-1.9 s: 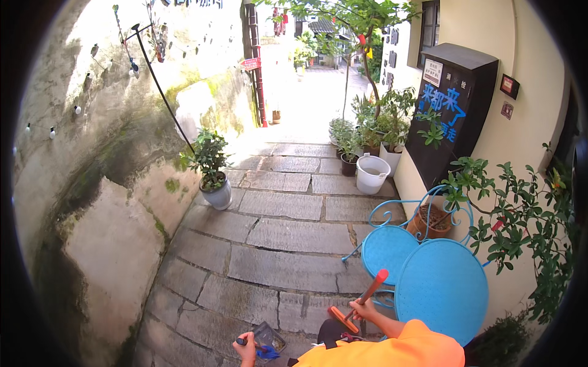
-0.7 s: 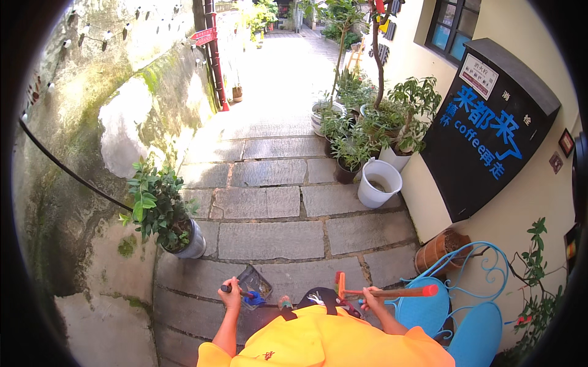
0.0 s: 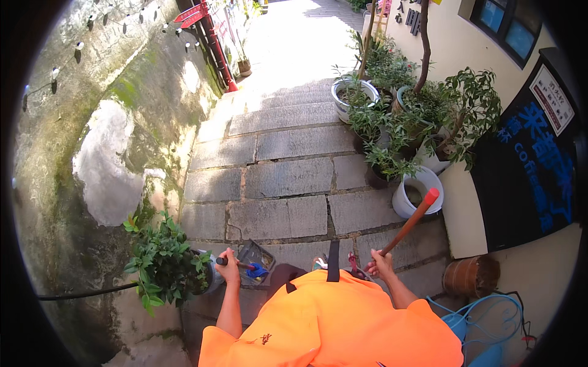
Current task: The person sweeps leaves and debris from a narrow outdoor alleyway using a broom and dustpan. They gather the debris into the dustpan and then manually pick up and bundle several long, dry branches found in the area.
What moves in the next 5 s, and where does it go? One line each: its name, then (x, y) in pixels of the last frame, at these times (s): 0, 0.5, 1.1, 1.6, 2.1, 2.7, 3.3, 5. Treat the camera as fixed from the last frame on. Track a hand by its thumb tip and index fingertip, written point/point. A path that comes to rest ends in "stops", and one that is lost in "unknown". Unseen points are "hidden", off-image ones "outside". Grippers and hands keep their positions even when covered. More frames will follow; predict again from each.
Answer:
orange broom with long handle: (386, 250) (352, 167) (329, 112) (317, 68) (316, 46) (325, 39) (329, 38) (339, 34)
black long-handled dustpan with blue cloth: (254, 262) (243, 186) (245, 114) (249, 77) (265, 52) (284, 40) (295, 37) (314, 37)
left hand: (228, 249)/(232, 252) (228, 176)/(231, 180) (228, 108)/(230, 112) (238, 72)/(239, 75) (256, 49)/(257, 52) (277, 39)/(277, 40) (289, 34)/(289, 35) (310, 34)/(310, 35)
right hand: (373, 250)/(374, 257) (358, 160)/(358, 168) (324, 108)/(325, 112) (314, 67)/(315, 71) (315, 45)/(315, 48) (323, 38)/(323, 40) (328, 37)/(328, 39) (338, 33)/(338, 35)

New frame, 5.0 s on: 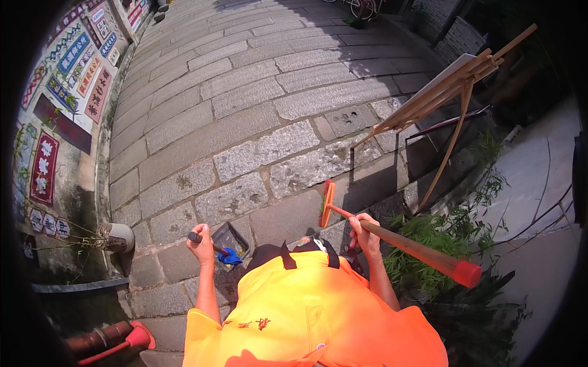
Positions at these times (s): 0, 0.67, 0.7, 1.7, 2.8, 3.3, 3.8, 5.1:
orange broom with long handle: (363, 224) (358, 100) (359, 97) (398, 43) (418, 43) (419, 32) (421, 23) (436, 29)
black long-handled dustpan with blue cloth: (228, 246) (271, 100) (274, 93) (347, 30) (387, 18) (404, 14) (413, 11) (420, 15)
left hand: (205, 228)/(205, 227) (258, 90)/(257, 91) (261, 84)/(261, 85) (345, 26)/(345, 26) (386, 15)/(383, 16) (401, 9)/(400, 10) (410, 7)/(409, 8) (416, 11)/(415, 11)
right hand: (352, 220)/(353, 226) (353, 96)/(353, 101) (353, 93)/(353, 98) (406, 45)/(400, 43) (418, 44)/(418, 46) (425, 38)/(426, 39) (428, 29)/(427, 28) (444, 32)/(443, 32)

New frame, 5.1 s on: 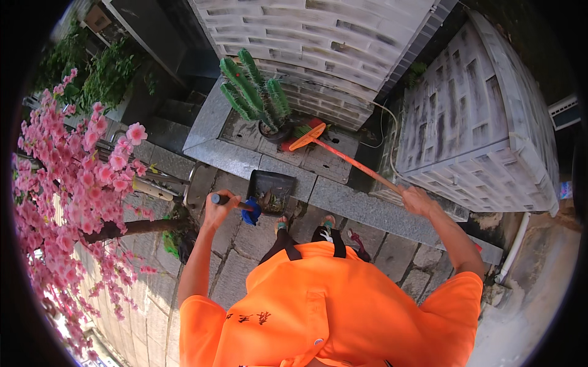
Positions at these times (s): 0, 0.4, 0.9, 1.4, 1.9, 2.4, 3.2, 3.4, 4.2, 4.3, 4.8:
orange broom with long handle: (364, 170) (372, 177) (372, 197) (365, 218) (377, 202) (359, 240) (374, 328) (396, 335) (478, 292) (483, 287) (501, 253)
black long-handled dustpan with blue cloth: (267, 195) (295, 187) (318, 169) (318, 173) (318, 173) (319, 186) (385, 291) (418, 313) (506, 277) (511, 271) (520, 254)
left hand: (238, 198)/(235, 202) (270, 180)/(267, 184) (319, 136)/(314, 138) (315, 135)/(310, 138) (311, 144)/(305, 147) (310, 162)/(303, 165) (397, 280)/(386, 276) (424, 301)/(416, 299) (498, 290)/(497, 286) (504, 284)/(503, 281) (518, 264)/(517, 264)
right hand: (409, 203)/(403, 189) (423, 222)/(418, 210) (418, 264)/(416, 251) (409, 283)/(409, 268) (405, 263)/(407, 247) (369, 313)/(371, 300) (331, 364)/(336, 357) outside/(353, 365) (461, 327)/(461, 322) (470, 321)/(469, 316) (499, 275)/(497, 272)

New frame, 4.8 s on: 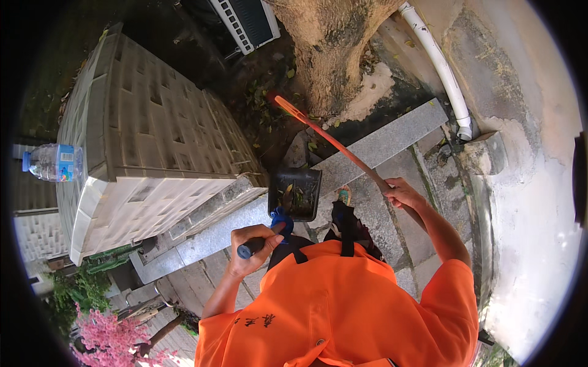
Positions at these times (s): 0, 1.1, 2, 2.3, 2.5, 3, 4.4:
orange broom with long handle: (356, 161) (351, 133) (320, 115) (309, 110) (308, 105) (305, 102) (308, 121)
black long-handled dustpan with blue cloth: (293, 197) (282, 149) (263, 139) (258, 135) (257, 133) (257, 136) (258, 140)
left hand: (280, 237)/(273, 241) (277, 161)/(274, 170) (292, 115)/(287, 112) (295, 110)/(292, 107) (299, 107)/(296, 104) (291, 100)/(287, 99) (287, 97)/(284, 99)
right hand: (386, 196)/(382, 190) (395, 170)/(389, 162) (375, 147)/(369, 137) (360, 133)/(354, 124) (353, 126)/(348, 119) (350, 121)/(344, 112) (352, 124)/(346, 123)

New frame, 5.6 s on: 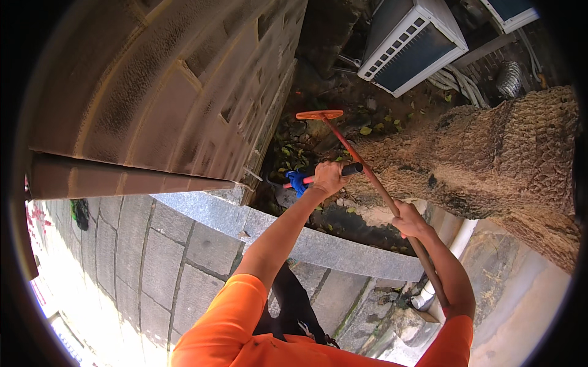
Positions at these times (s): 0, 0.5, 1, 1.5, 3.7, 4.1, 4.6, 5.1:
orange broom with long handle: (377, 183) (371, 203) (364, 227) (380, 218) (386, 253) (372, 259) (392, 214) (404, 205)
black long-handled dustpan with blue cloth: (291, 172) (288, 173) (288, 178) (298, 178) (336, 198) (324, 185) (321, 179) (316, 178)
left hand: (352, 177)/(344, 168) (348, 174)/(341, 170) (345, 176)/(339, 167) (341, 177)/(325, 179) (327, 190)/(318, 195) (318, 136)/(310, 139) (323, 146)/(317, 148) (315, 143)/(310, 146)
right hand: (393, 219)/(392, 211) (413, 249)/(410, 229) (398, 272)/(397, 260) (396, 271)/(393, 259) (386, 304)/(386, 299) (378, 316)/(376, 308) (387, 236)/(388, 234) (398, 232)/(398, 230)

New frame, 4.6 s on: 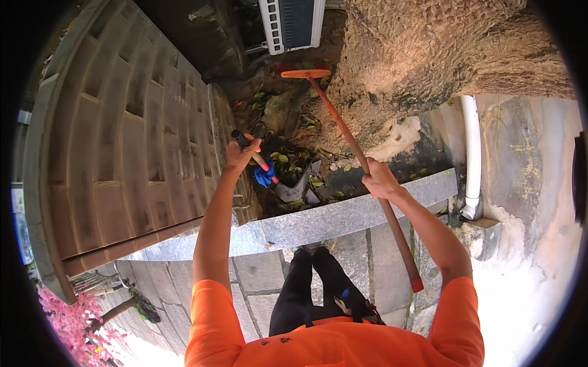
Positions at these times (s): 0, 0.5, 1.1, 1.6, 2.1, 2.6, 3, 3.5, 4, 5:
orange broom with long handle: (358, 154) (359, 140) (357, 134) (341, 152) (346, 166) (354, 183) (333, 136) (345, 134) (346, 163) (349, 178)
black long-handled dustpan with blue cloth: (277, 166) (275, 168) (273, 172) (264, 178) (268, 169) (263, 170) (262, 171) (260, 172) (259, 178) (259, 189)
left hand: (260, 140)/(256, 145) (254, 142)/(252, 147) (244, 152)/(246, 157) (264, 163)/(261, 170) (307, 155)/(296, 157) (297, 163)/(293, 156) (300, 163)/(295, 156) (301, 161)/(294, 153) (292, 167)/(289, 163) (290, 168)/(283, 170)
right hand: (366, 177)/(367, 174) (371, 168)/(370, 166) (364, 152)/(364, 148) (353, 175)/(351, 168) (383, 206)/(376, 194) (406, 229)/(395, 217) (343, 155)/(344, 151) (368, 157)/(365, 148) (410, 196)/(397, 174) (431, 217)/(419, 195)

